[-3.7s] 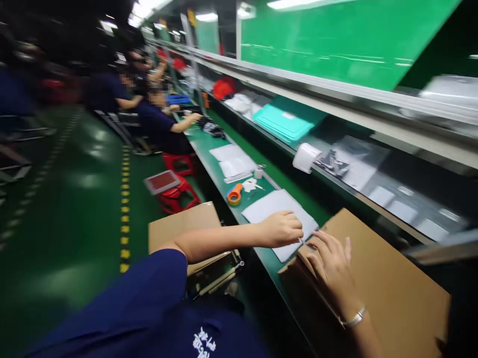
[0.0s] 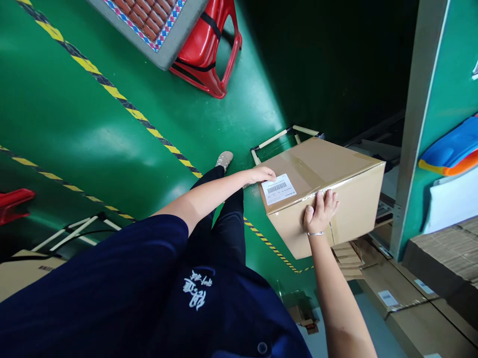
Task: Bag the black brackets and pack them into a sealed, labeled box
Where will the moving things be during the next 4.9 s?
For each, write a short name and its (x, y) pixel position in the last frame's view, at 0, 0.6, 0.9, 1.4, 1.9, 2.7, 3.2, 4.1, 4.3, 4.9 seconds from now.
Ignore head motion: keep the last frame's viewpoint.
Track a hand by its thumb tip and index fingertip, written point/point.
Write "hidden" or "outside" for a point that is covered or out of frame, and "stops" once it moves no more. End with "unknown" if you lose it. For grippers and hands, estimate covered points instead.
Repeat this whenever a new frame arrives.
white barcode label: (279, 189) (277, 190) (275, 189) (280, 191) (278, 188) (279, 189) (279, 189) (271, 174) (281, 184) (280, 189)
left hand: (277, 183)/(274, 182) (283, 186)/(275, 185) (281, 184)/(274, 185) (285, 191)/(276, 188) (277, 183)/(273, 182) (278, 184)/(275, 184) (278, 184)/(275, 184) (267, 163)/(264, 163) (278, 176)/(275, 176) (277, 182)/(276, 182)
right hand: (309, 207)/(318, 191) (302, 205)/(308, 192) (299, 200)/(305, 187) (300, 205)/(305, 191) (308, 206)/(316, 191) stops

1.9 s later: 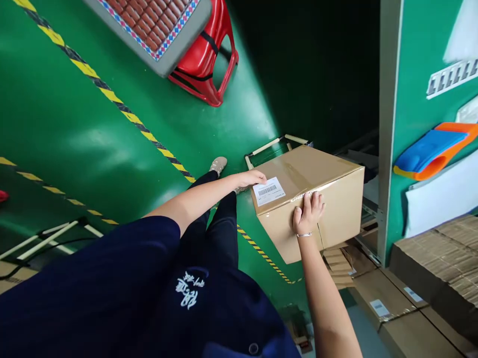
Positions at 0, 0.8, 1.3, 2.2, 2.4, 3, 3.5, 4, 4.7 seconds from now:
white barcode label: (269, 191) (270, 191) (270, 192) (262, 176) (271, 186) (270, 191) stops
left hand: (267, 186)/(264, 185) (269, 187)/(266, 186) (269, 187)/(266, 187) (258, 166)/(255, 166) (268, 179)/(266, 179) (268, 185)/(266, 185) (267, 186)/(265, 185) (267, 186)/(266, 187) (269, 188)/(268, 178)

